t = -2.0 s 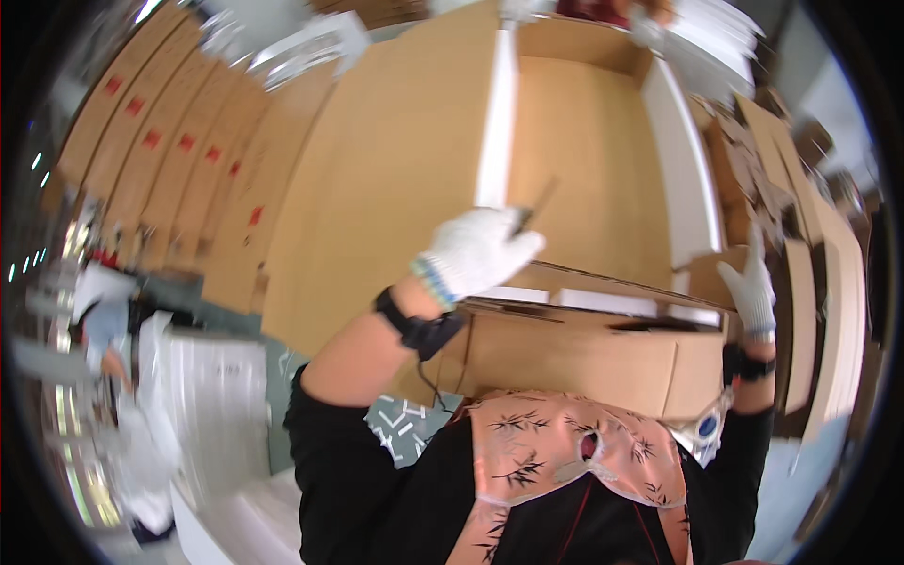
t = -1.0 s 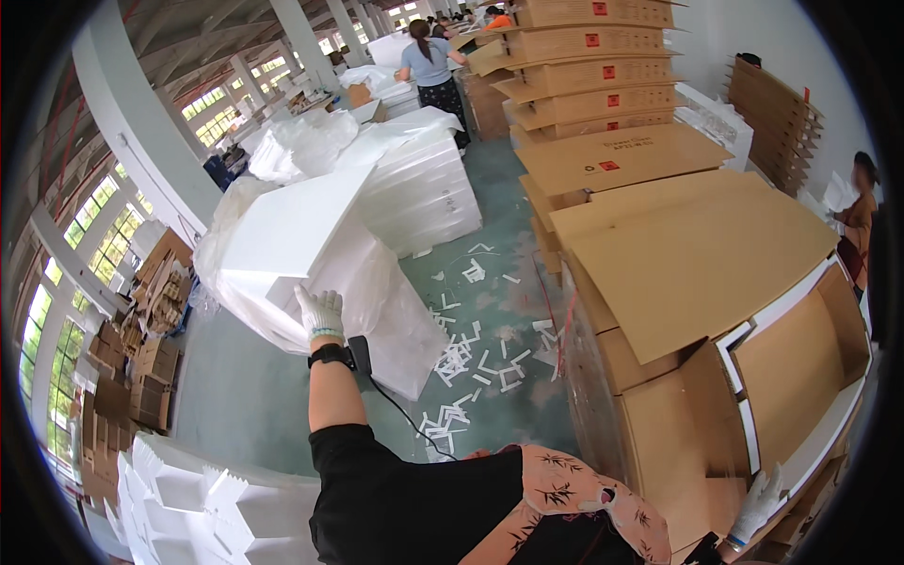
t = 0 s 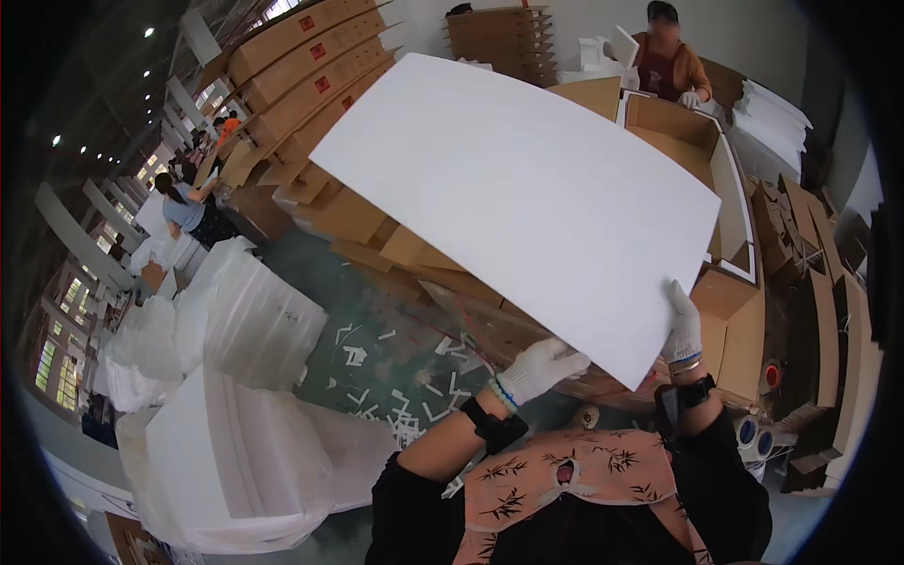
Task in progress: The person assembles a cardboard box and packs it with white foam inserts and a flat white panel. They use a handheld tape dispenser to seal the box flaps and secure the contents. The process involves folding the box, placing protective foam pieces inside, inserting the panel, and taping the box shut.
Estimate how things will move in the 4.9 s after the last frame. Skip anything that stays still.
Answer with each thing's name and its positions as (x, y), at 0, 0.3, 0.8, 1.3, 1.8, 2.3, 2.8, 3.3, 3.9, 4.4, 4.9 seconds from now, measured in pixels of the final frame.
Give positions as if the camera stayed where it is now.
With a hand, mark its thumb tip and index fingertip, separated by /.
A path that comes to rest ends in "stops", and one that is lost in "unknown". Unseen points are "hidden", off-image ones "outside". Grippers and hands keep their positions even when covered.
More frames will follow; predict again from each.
foam-lined cardboard box: (678, 148) (678, 148) (624, 175) (631, 168) (613, 159) (615, 175) (641, 182) (597, 198) (400, 150) stops
large flat white foam panel: (530, 198) (720, 163) (745, 174) (667, 196) (659, 205) (656, 203) hidden hidden hidden hidden hidden
cardboard box folded from a flat blank: hidden hidden hidden hidden hidden hidden (485, 215) (485, 215) (541, 225) (543, 221) (542, 209)
left hand: (580, 356)/(582, 347) (610, 295)/(606, 282) (633, 262)/(630, 251) (637, 269)/(634, 257) (558, 238)/(558, 215) (459, 349)/(453, 352) (466, 304)/(458, 312) (448, 329)/(452, 335) (420, 366)/(422, 367) (414, 342)/(415, 347) (411, 266)/(415, 266)
right hand: (673, 282)/(653, 276) (784, 308)/(772, 294) (772, 286)/(777, 275) (705, 267)/(690, 242) (648, 283)/(632, 278) (712, 299)/(708, 299) (726, 309)/(728, 292) (636, 402)/(638, 383) (531, 323)/(529, 301) (559, 283)/(564, 277) (563, 262)/(569, 260)

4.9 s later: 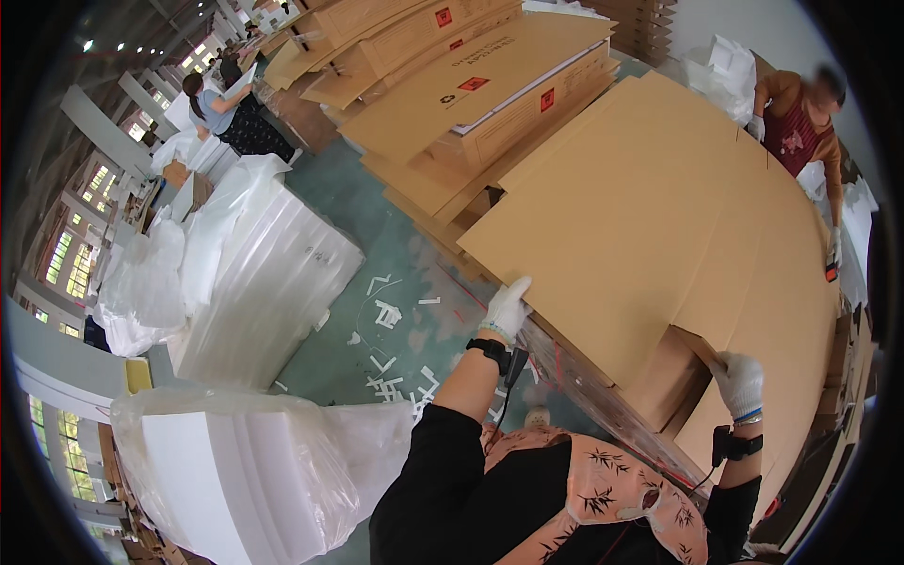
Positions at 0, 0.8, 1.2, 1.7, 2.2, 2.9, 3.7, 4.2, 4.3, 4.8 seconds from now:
cardboard box folded from a flat blank: (692, 254) (763, 278) (802, 324) (769, 344) (749, 340) (766, 357) (730, 328) (719, 324) (721, 335) (739, 349)
orange and blue tape dispenser: (771, 508) (771, 508) (771, 508) (771, 508) (771, 508) (773, 506) (776, 503) (780, 494) (795, 477) (795, 461)
left hand: (523, 279)/(524, 273) (807, 409)/(816, 378) (789, 502)/(825, 475) (758, 382)/(742, 340) (748, 362)/(712, 325) (765, 372)/(726, 346) (739, 379)/(766, 341) (734, 384)/(763, 345) (732, 385)/(761, 345) (743, 396)/(767, 351)
right hand: (715, 364)/(719, 360) (744, 386)/(743, 380) (721, 405)/(722, 395) (729, 425)/(732, 414) (777, 453)/(789, 459) (781, 468)/(790, 454) (777, 493)/(785, 495) (781, 501)/(783, 492) (800, 484)/(804, 470) (808, 453)/(806, 438)

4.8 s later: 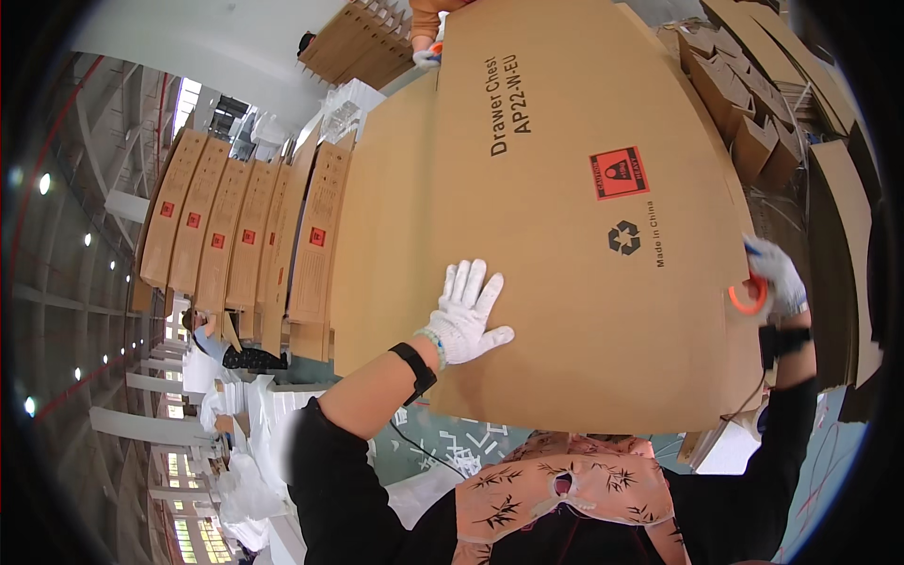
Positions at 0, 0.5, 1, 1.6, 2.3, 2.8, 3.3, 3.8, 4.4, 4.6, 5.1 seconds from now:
cardboard box folded from a flat blank: (579, 240) (557, 235) (525, 277) (502, 310) (521, 265) (561, 237) (511, 198) (515, 188) (521, 195) (543, 193) (570, 211)
orange and blue tape dispenser: (749, 287) hidden hidden (458, 250) (549, 472) (791, 372) (782, 353) stops
left hand: (506, 333)/(494, 274) (505, 316)/(506, 265) (438, 296)/(471, 282) (437, 306)/(463, 289) (444, 320)/(455, 286) (468, 408)/(455, 384) (390, 408)/(376, 416) (350, 401)/(370, 395) (381, 397)/(372, 400) (375, 377)/(353, 375) (422, 333)/(405, 330)
right hand: (757, 263)/(742, 243) (655, 361)/(656, 349) (640, 394)/(654, 377) (449, 279)/(461, 269) (558, 485)/(566, 469) (789, 378)/(793, 373) (798, 284)/(810, 264) (784, 196)/(792, 168) (797, 188)/(799, 183) (793, 203)/(798, 204) (713, 236)/(710, 255)

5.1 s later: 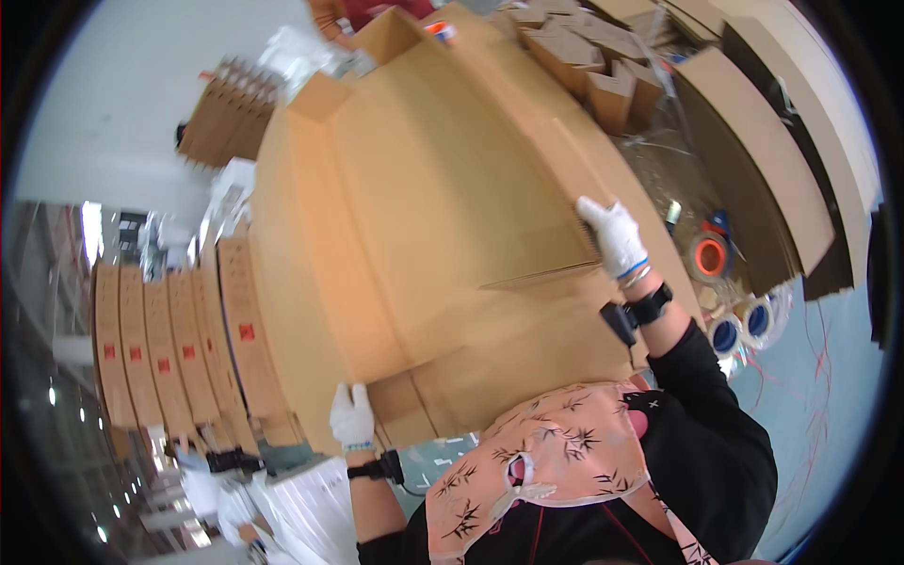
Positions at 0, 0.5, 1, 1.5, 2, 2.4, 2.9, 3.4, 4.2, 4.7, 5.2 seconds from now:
cardboard box folded from a flat blank: (438, 233) (388, 275) (353, 275) (349, 273) (385, 280) (394, 261) (414, 235) (409, 229) (379, 246) (403, 240) (429, 181)
long cardboard strip: (770, 148) (770, 148) (770, 148) (770, 148) (770, 148) (770, 148) (775, 159) (768, 155) (402, 364) (433, 370) (436, 400)
left hand: (358, 386)/(345, 387) (369, 381)/(339, 361) (374, 376)/(343, 347) (368, 372)/(341, 343) (367, 372)/(337, 344) (356, 380)/(328, 354) (336, 386)/(313, 363) (331, 385)/(311, 364) (354, 401)/(343, 388) (379, 389)/(362, 376) (397, 333)/(383, 311)
right hand: (585, 199)/(590, 215) (663, 172)/(661, 155) (528, 224)/(536, 208) (364, 355)/(383, 349) (480, 294)/(463, 284) (549, 307)/(578, 301) (782, 267)/(819, 270) (790, 282)/(800, 276) (508, 294)/(479, 283) (513, 330)/(537, 302) (609, 465)/(618, 466)

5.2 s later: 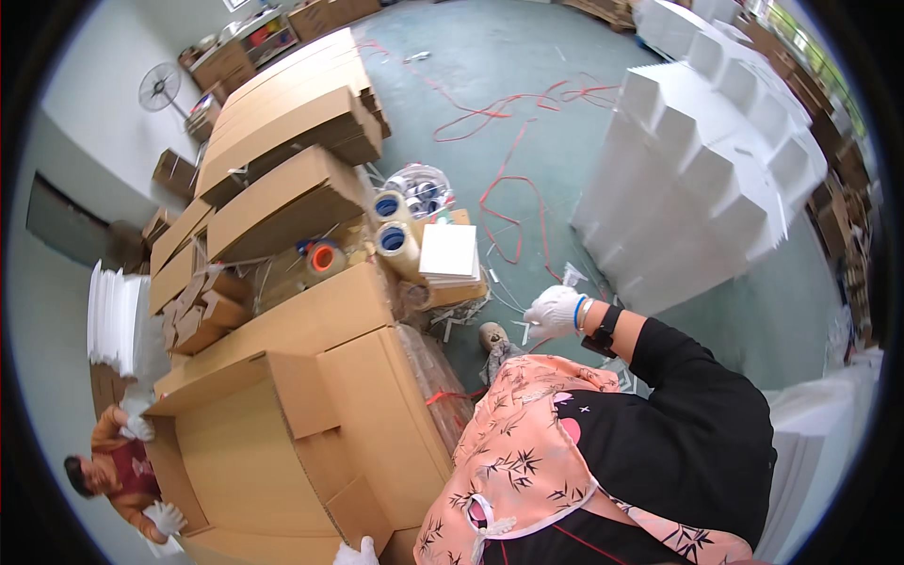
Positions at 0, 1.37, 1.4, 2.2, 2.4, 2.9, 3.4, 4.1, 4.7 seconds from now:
cardboard box folded from a flat blank: (247, 466) (295, 506) (295, 506) (295, 506) (295, 506) (295, 506) (319, 527) (336, 543) (345, 526)
white foam corner piece: hidden (748, 147) (720, 145) (490, 391) (441, 450) outside outside outside outside
white foam corner piece: hidden (758, 118) (728, 110) (523, 384) (409, 434) outside outside (301, 395) (339, 400)
left hand: (371, 541)/(355, 548) (395, 372)/(357, 364) (408, 355)/(370, 347) (474, 439)/(433, 441) (476, 506)/(423, 522) outside outside outside (555, 515)/(532, 515)
right hand: (533, 334)/(539, 322) (804, 156)/(801, 155) (786, 152)/(780, 147) (489, 331)/(457, 336) (445, 382)/(369, 355) outside outside (309, 382)/(301, 388) (514, 167)/(520, 165)

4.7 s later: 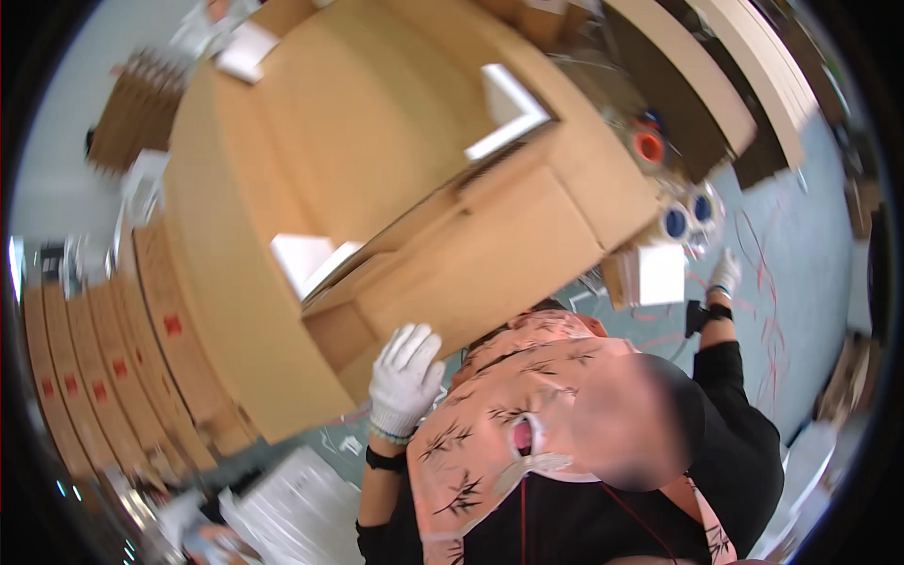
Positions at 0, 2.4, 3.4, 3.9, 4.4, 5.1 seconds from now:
left hand: (436, 364)/(433, 341) (480, 315)/(482, 294) (714, 501)/(718, 494) (702, 560)/(722, 541) outside/(710, 561) (677, 547)/(714, 529)
right hand: (729, 250)/(730, 256) (626, 320)/(634, 304) outside outside outside outside

